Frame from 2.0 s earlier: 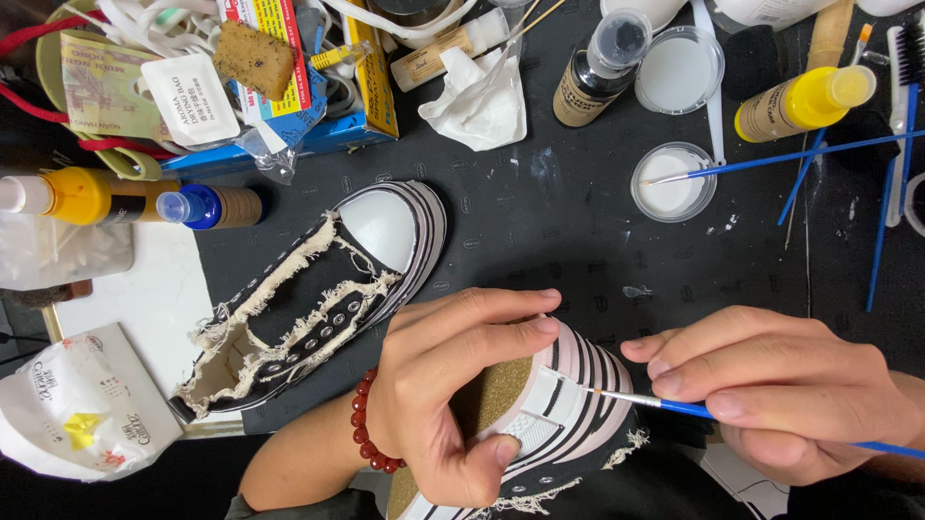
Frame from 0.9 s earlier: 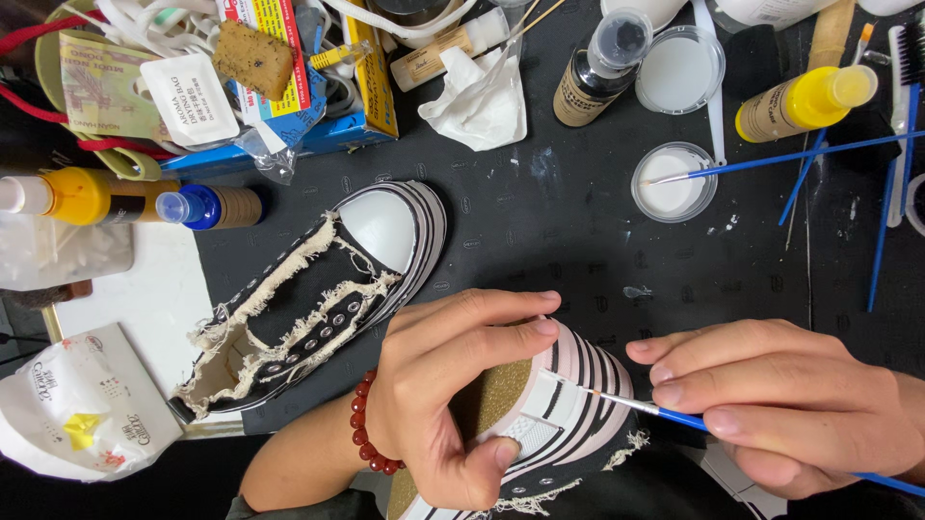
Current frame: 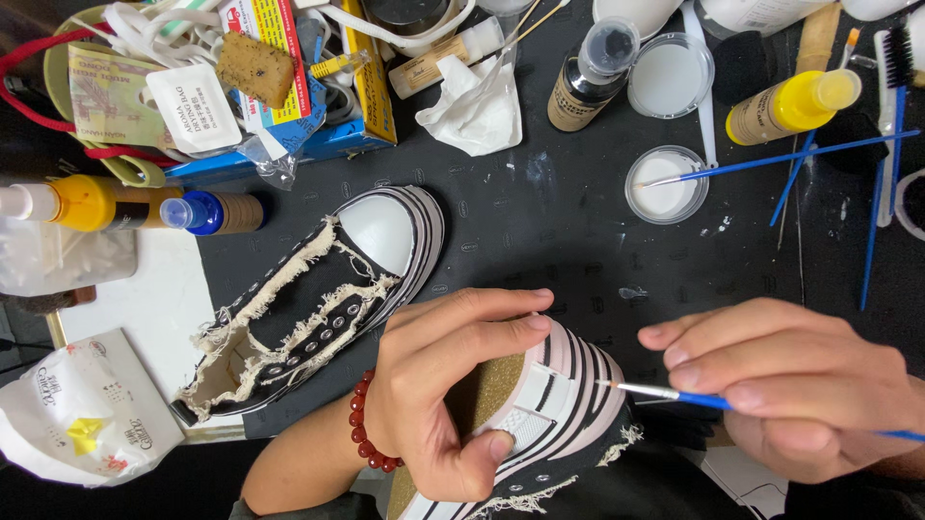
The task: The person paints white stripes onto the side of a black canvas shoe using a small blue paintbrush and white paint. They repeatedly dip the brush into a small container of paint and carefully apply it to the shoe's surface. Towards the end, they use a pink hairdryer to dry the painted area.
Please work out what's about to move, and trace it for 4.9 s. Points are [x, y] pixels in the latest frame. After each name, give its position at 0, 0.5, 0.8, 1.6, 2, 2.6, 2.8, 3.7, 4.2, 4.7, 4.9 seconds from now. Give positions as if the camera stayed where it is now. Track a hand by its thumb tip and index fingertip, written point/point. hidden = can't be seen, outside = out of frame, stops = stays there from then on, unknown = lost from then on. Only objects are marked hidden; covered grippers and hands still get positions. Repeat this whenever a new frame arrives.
small blue paintbrush: [773, 412] [782, 200] [796, 192] [744, 341] [745, 365] [742, 373] [746, 387] [737, 434] [739, 430] [729, 455] [729, 459]
left hand: [497, 435]/[528, 323] [497, 411]/[522, 299] [498, 402]/[525, 295] [500, 422]/[535, 315] [498, 424]/[533, 321] [497, 429]/[533, 323] [499, 426]/[535, 323] [498, 436]/[534, 330] stops
right hand: [773, 399]/[729, 367] [717, 193]/[726, 189] [734, 184]/[737, 187] [747, 349]/[692, 349] [738, 373]/[685, 364] [742, 377]/[689, 367] [741, 392]/[690, 371] [735, 440]/[683, 407] [735, 435]/[685, 408] [744, 467]/[687, 426] [744, 474]/[686, 429]

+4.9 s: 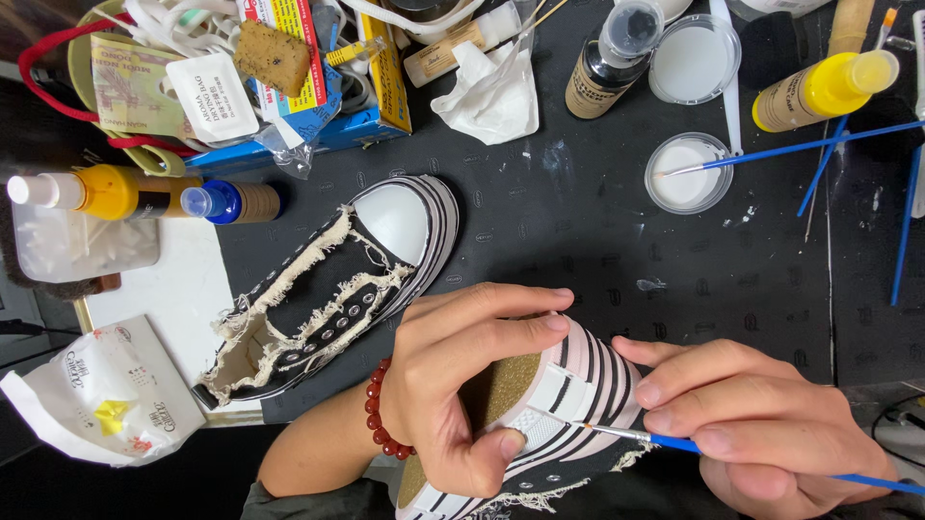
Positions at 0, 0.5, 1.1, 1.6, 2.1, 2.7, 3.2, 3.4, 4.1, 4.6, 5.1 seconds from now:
black canvas sneaker with striped sole: [530, 438] [533, 437] [533, 439] [535, 437] [536, 440] [534, 442] [533, 445] [534, 447] [525, 494] [522, 510] [530, 509]
small blue paintbrush: [759, 458] [761, 459] [764, 444] [771, 425] [768, 469] [767, 468] [768, 472] [768, 452] [801, 443] [804, 459] [798, 467]
left hand: [510, 431]/[547, 322] [511, 431]/[548, 321] [513, 433]/[548, 324] [514, 433]/[551, 325] [512, 433]/[550, 325] [512, 437]/[551, 327] [512, 437]/[550, 328] [510, 438]/[550, 330] [499, 466]/[543, 351] [500, 481]/[540, 363] [508, 482]/[546, 361]
right hand: [775, 475]/[712, 425] [773, 477]/[709, 426] [774, 456]/[716, 407] [783, 427]/[726, 395] [780, 478]/[722, 431] [780, 478]/[721, 428] [780, 483]/[718, 436] [783, 476]/[720, 414] [786, 437]/[729, 403] [792, 465]/[745, 417] [777, 456]/[742, 426]

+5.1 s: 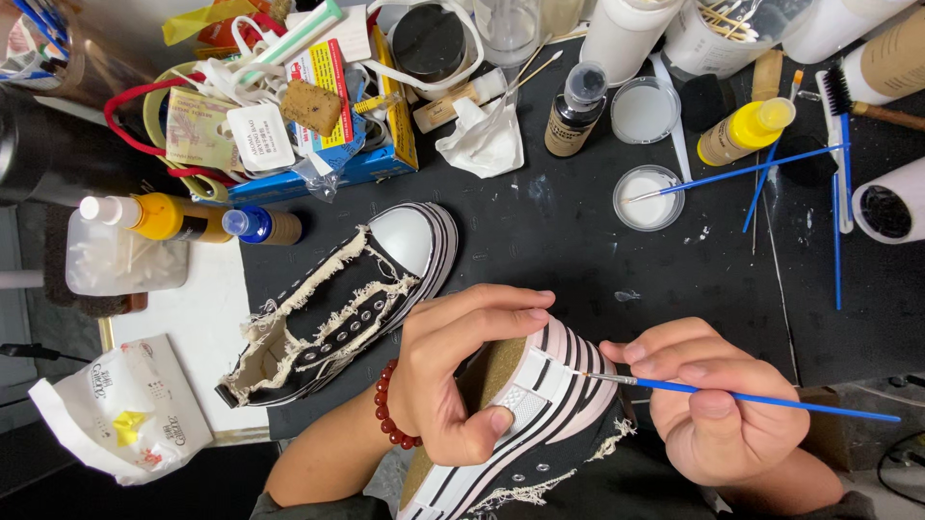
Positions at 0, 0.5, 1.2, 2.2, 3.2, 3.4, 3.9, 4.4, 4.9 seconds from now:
small blue paintbrush: [733, 396] [732, 382] [732, 384] [731, 412] [723, 428] stops
right hand: [718, 391]/[689, 370] [712, 374]/[686, 358] [712, 374]/[689, 357] [722, 415]/[697, 383] [707, 421]/[689, 395] [711, 434]/[689, 401] [716, 442]/[689, 399] [721, 443]/[691, 400] [717, 435]/[694, 399]

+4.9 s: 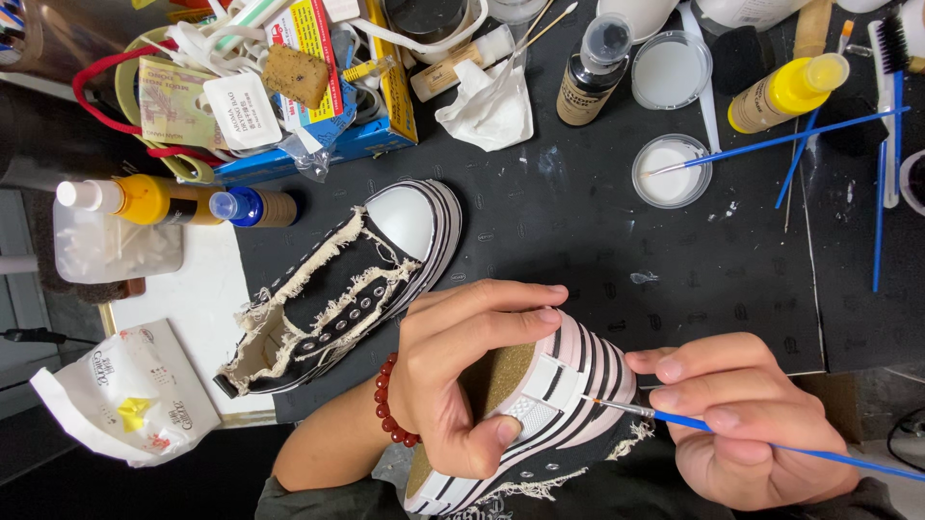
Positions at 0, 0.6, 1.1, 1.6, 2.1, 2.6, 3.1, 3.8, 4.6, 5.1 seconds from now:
small blue paintbrush: [757, 439] [746, 455] [745, 451] [751, 447] [755, 452] [759, 435] stops
right hand: [752, 443]/[725, 400] [714, 455]/[710, 415] [711, 448]/[712, 412] [725, 426]/[718, 403] [738, 448]/[723, 412] [735, 414]/[727, 390] [754, 443]/[732, 395] [749, 428]/[728, 388] stops

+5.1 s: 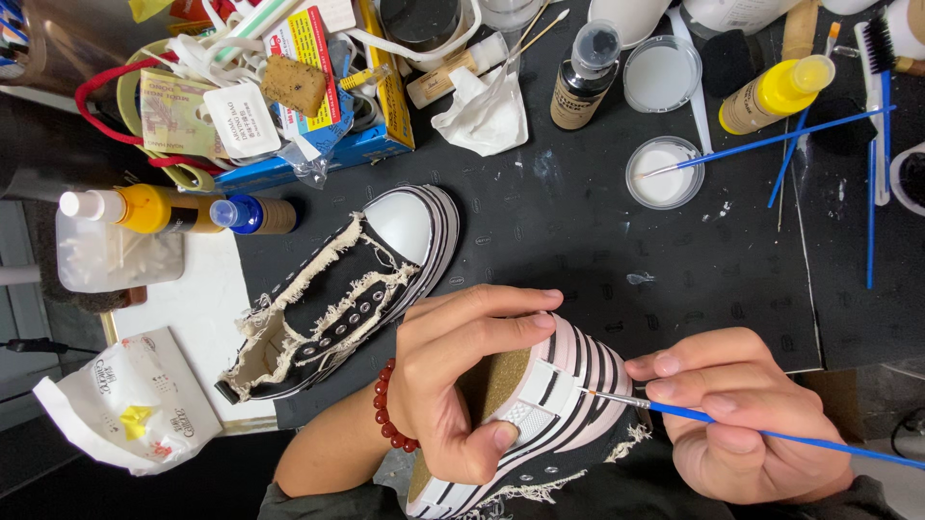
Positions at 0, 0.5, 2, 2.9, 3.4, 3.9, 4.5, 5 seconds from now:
small blue paintbrush: [756, 429] [760, 430] [759, 444] [760, 444] [765, 433] [757, 466] [742, 481] [736, 484]
right hand: [739, 420]/[716, 383] [740, 417]/[717, 383] [746, 438]/[721, 397] [755, 436]/[728, 396] [766, 428]/[738, 386] [749, 471]/[725, 418] [735, 478]/[733, 438] [726, 477]/[724, 441]

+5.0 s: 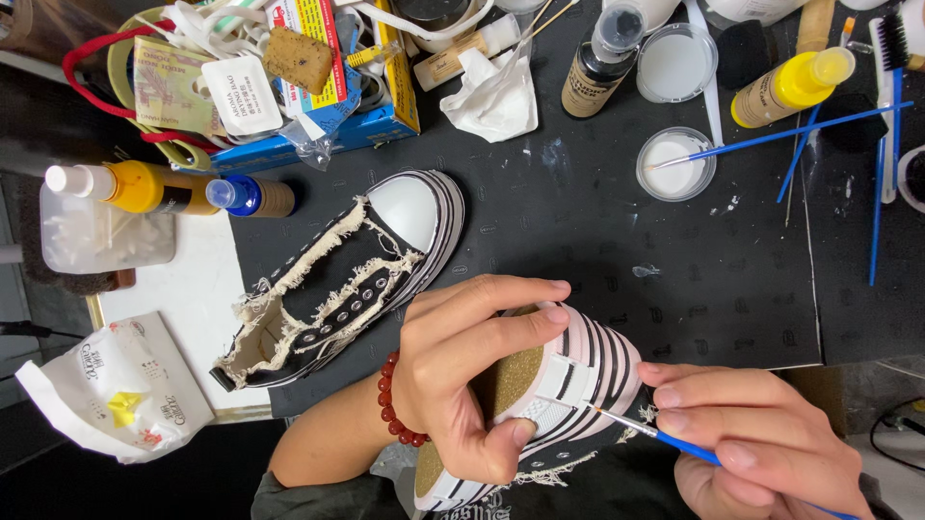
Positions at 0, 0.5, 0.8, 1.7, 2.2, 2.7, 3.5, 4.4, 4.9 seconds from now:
black canvas sneaker with striped sole: [539, 422] [537, 424] [538, 424] [537, 425] [538, 429] [538, 431] [534, 416] [548, 491] [551, 495]
small blue paintbrush: [752, 472] [750, 478] [751, 480] [747, 484] [746, 483] [744, 491] [796, 425] outside hidden
left hand: [525, 419]/[553, 313] [520, 420]/[550, 318] [522, 419]/[552, 316] [522, 423]/[552, 317] [523, 424]/[551, 319] [522, 425]/[548, 320] [512, 400]/[543, 300] [523, 454]/[574, 345] [523, 454]/[577, 332]
right hand: [741, 465]/[739, 429] [735, 467]/[736, 433] [740, 470]/[736, 436] [734, 476]/[732, 442] [722, 468]/[733, 438] [723, 472]/[726, 440] [815, 435]/[795, 378] outside unknown

